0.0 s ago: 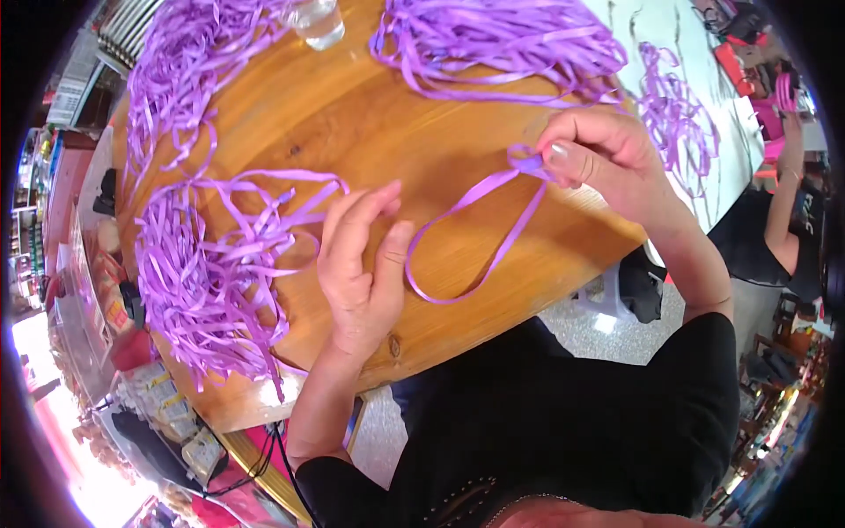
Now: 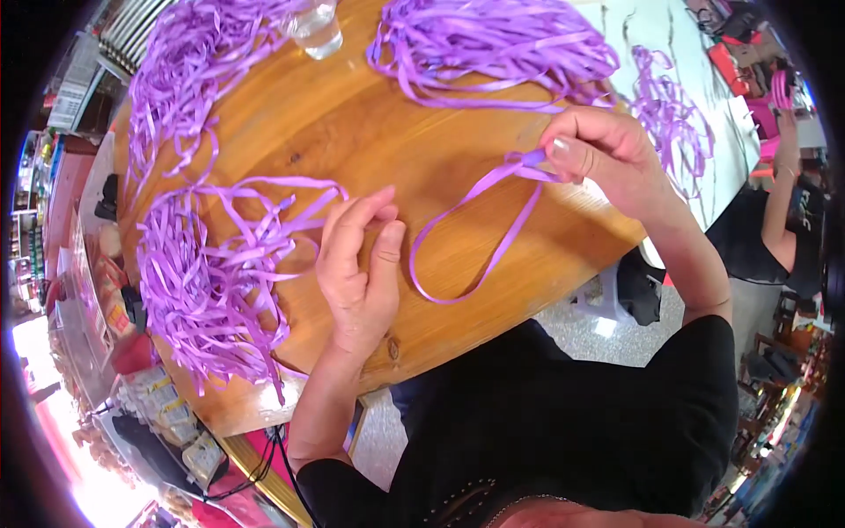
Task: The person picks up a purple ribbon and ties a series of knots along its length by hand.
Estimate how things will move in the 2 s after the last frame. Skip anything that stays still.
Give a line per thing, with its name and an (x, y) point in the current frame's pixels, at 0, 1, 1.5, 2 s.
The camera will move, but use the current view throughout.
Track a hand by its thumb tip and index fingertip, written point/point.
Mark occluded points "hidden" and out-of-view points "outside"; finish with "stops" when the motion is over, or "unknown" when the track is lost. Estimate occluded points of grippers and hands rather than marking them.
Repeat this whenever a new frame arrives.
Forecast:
knotted purple ribbon loop: (483, 219) (490, 29) hidden hidden
left hand: (394, 225)/(386, 195) (428, 232)/(429, 223) (453, 251)/(445, 245) (470, 261)/(447, 263)
right hand: (556, 143)/(549, 154) outside (352, 182)/(348, 175) (233, 196)/(249, 171)

